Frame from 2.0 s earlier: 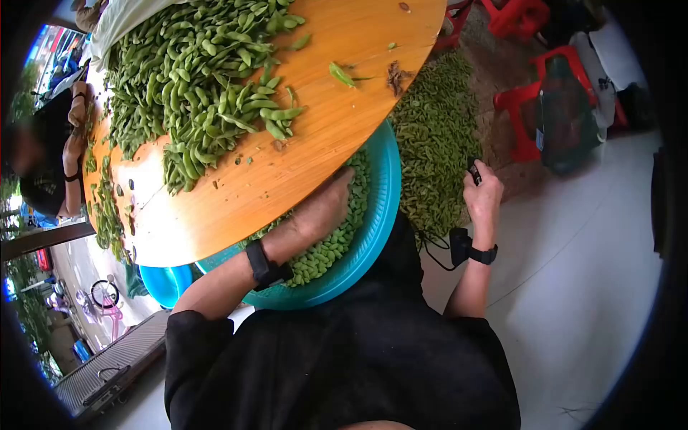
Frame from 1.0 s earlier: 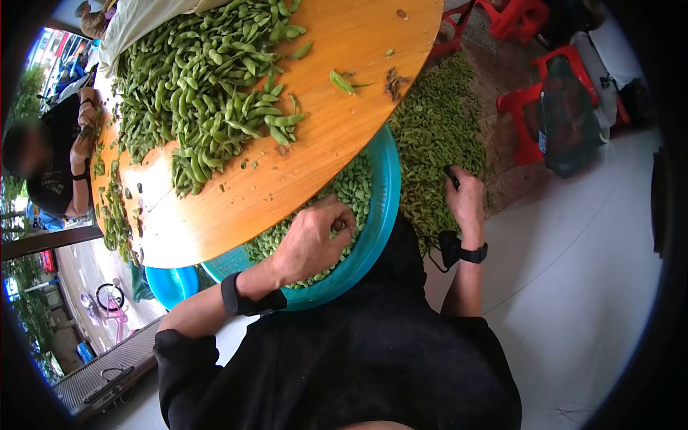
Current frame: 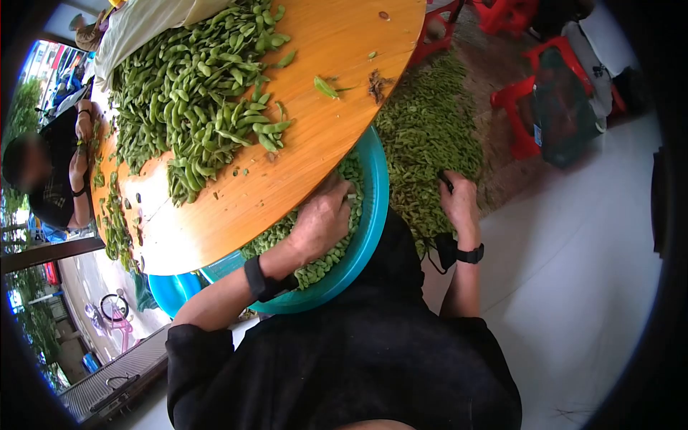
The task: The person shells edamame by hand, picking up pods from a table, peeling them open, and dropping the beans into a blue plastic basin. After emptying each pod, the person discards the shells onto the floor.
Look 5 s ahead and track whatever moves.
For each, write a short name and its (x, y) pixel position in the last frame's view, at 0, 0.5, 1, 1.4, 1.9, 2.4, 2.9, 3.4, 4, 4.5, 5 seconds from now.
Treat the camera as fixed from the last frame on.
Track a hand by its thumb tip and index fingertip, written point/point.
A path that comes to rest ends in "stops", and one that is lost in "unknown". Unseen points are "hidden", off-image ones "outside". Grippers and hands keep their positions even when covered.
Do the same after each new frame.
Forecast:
small black shelling tool: (445, 181) (440, 183) (433, 185) (432, 186) (431, 183) (431, 187) (427, 189) (434, 185) (442, 181) (442, 153) (341, 196)
left hand: (346, 201)/(353, 189) (341, 192)/(340, 177) (348, 191)/(347, 180) (327, 215)/(326, 212) (343, 276)/(348, 269) (345, 196)/(340, 186) (346, 196)/(343, 194) (369, 268)/(367, 261) (397, 303)/(423, 277) (319, 320)/(324, 310) (301, 246)/(310, 235)
right hand: (443, 182)/(445, 172) (438, 186)/(439, 175) (432, 188)/(432, 178) (430, 189)/(429, 181) (430, 187)/(429, 179) (430, 188)/(430, 180) (426, 192)/(426, 186) (431, 188)/(430, 181) (441, 183)/(441, 175) (434, 157)/(433, 140) (338, 202)/(337, 191)

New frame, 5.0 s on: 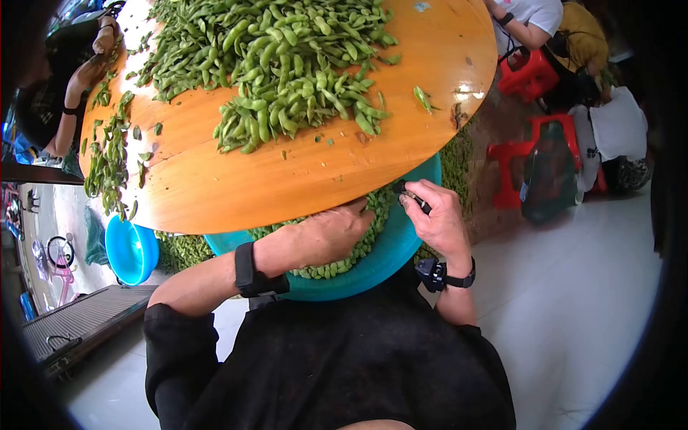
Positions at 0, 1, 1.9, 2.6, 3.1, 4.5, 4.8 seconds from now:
small black shelling tool: (410, 195) (420, 165) (345, 137) (316, 129) (343, 128) (417, 143) (491, 169)
green edamame pod: (368, 125) (378, 112) (333, 130) (327, 132) (323, 136) (396, 149) hidden
left hand: (347, 233)/(359, 224) (349, 137)/(358, 122) (314, 146)/(312, 132) (313, 139)/(304, 125) (309, 125)/(317, 115) (353, 193)/(366, 184) (368, 160)/(380, 142)
right hand: (406, 200)/(407, 190) (418, 174)/(412, 162) (339, 141)/(321, 126) (337, 133)/(313, 122) (338, 139)/(330, 126) (410, 153)/(400, 136) (488, 173)/(490, 158)

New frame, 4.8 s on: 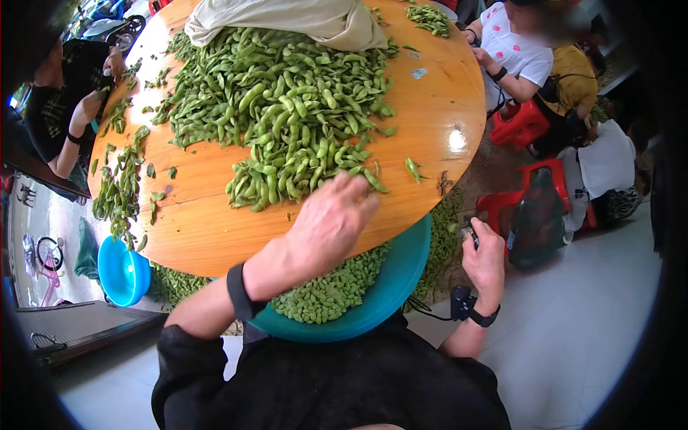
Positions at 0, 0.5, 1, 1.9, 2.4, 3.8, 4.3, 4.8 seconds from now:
small black shelling tool: (471, 229) (411, 209) (369, 214) (368, 219) (364, 210) (453, 219) (385, 215) (359, 229)
green edamame pod: (373, 181) (377, 192) (360, 212) (356, 219) (347, 212) hidden hidden hidden
green edamame pod: hidden hidden (347, 182) (347, 182) (347, 182) hidden (372, 200) (364, 229)
left hand: (362, 226)/(373, 211) (369, 201)/(374, 185) (349, 221)/(346, 221) (352, 223)/(359, 214) (344, 215)/(354, 203) (342, 197)/(346, 177) (361, 213)/(358, 210) (352, 240)/(347, 224)
right hand: (468, 233)/(471, 220) (406, 221)/(399, 204) (367, 223)/(353, 208) (366, 227)/(366, 211) (365, 222)/(366, 204) (451, 223)/(451, 211) (383, 217)/(369, 202) (379, 229)/(362, 221)

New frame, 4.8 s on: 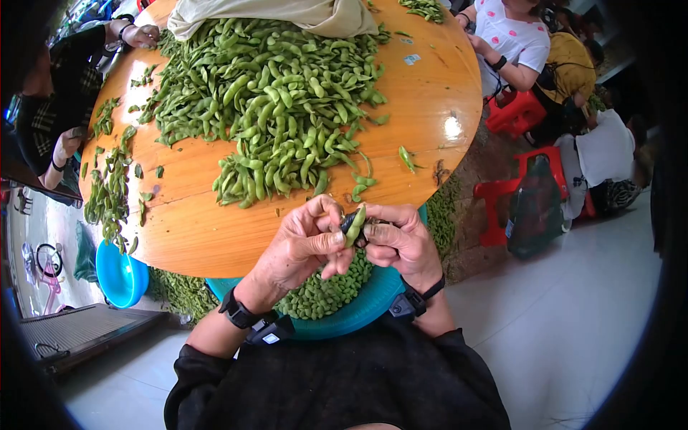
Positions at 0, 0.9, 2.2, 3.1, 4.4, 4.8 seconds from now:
small black shelling tool: (350, 225) (364, 229) (372, 217) (470, 220) (361, 227) (364, 223)
left hand: (343, 237)/(337, 220) (363, 239)/(353, 224) (339, 215)/(352, 221) (350, 184)/(359, 172) (352, 230)/(348, 223) (344, 225)/(352, 215)
right hand: (371, 224)/(353, 216) (359, 239)/(346, 230) (363, 226)/(361, 213) (466, 226)/(467, 211) (357, 238)/(353, 224) (360, 234)/(358, 221)

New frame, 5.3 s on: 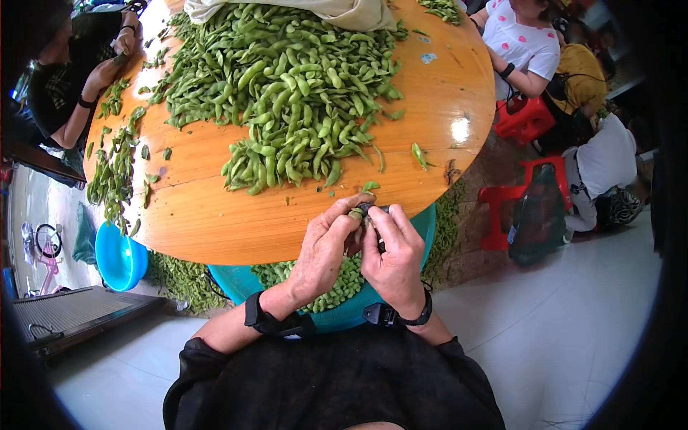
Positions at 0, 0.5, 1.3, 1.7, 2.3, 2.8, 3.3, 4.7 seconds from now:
small black shelling tool: (371, 212) (417, 213) (394, 192) (369, 189) (371, 198) (376, 194) (395, 231) (423, 198)
green edamame pod: (356, 216) (403, 215) hidden hidden hidden hidden hidden hidden
green edamame pod: (333, 173) (333, 173) (350, 177) (356, 196) (359, 203) (363, 203) (367, 250) hidden
left hand: (351, 221)/(370, 200) (368, 252)/(384, 251) (338, 189)/(338, 177) (340, 207)/(342, 198) (366, 205)/(356, 204) (349, 189)/(360, 202) (352, 227)/(372, 224) (364, 202)/(377, 176)
right hand: (368, 225)/(370, 208) (411, 222)/(412, 211) (390, 203)/(383, 188) (366, 200)/(357, 184) (370, 207)/(371, 194) (372, 203)/(368, 193) (385, 249)/(385, 239) (419, 205)/(422, 186)

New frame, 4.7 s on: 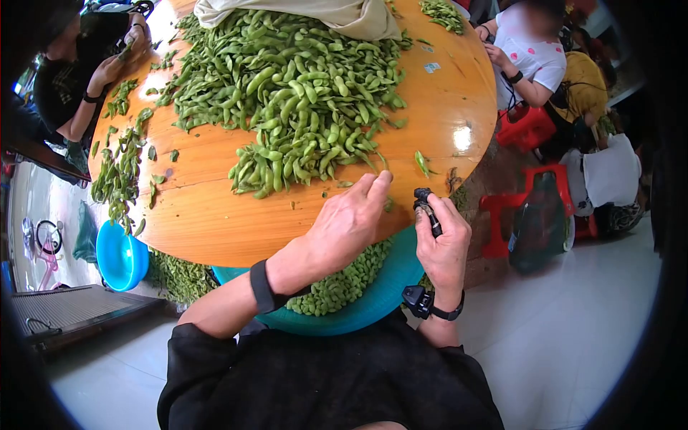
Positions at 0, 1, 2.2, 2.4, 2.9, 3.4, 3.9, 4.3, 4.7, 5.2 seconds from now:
small black shelling tool: (426, 205) (346, 197) (383, 189) (365, 195) (356, 204) (353, 210) (350, 207) (346, 212) (477, 223) (409, 208)
green edamame pod: hidden hidden (374, 178) (356, 189) (349, 205) (341, 214) (342, 205) (336, 213) (457, 208) hidden
left hand: (369, 208)/(382, 183) (309, 173)/(320, 155) (354, 188)/(352, 183) (338, 199)/(341, 188) (336, 216)/(330, 208) (342, 224)/(328, 208) (332, 211)/(336, 203) (323, 216)/(339, 204) (335, 269)/(352, 255) (302, 187)/(306, 169)
right hand: (421, 212)/(425, 193) (346, 203)/(338, 192) (381, 190)/(367, 178) (364, 201)/(350, 191) (356, 214)/(342, 202) (350, 218)/(339, 214) (347, 220)/(347, 204) (348, 223)/(349, 209) (467, 219)/(466, 207) (409, 218)/(402, 201)

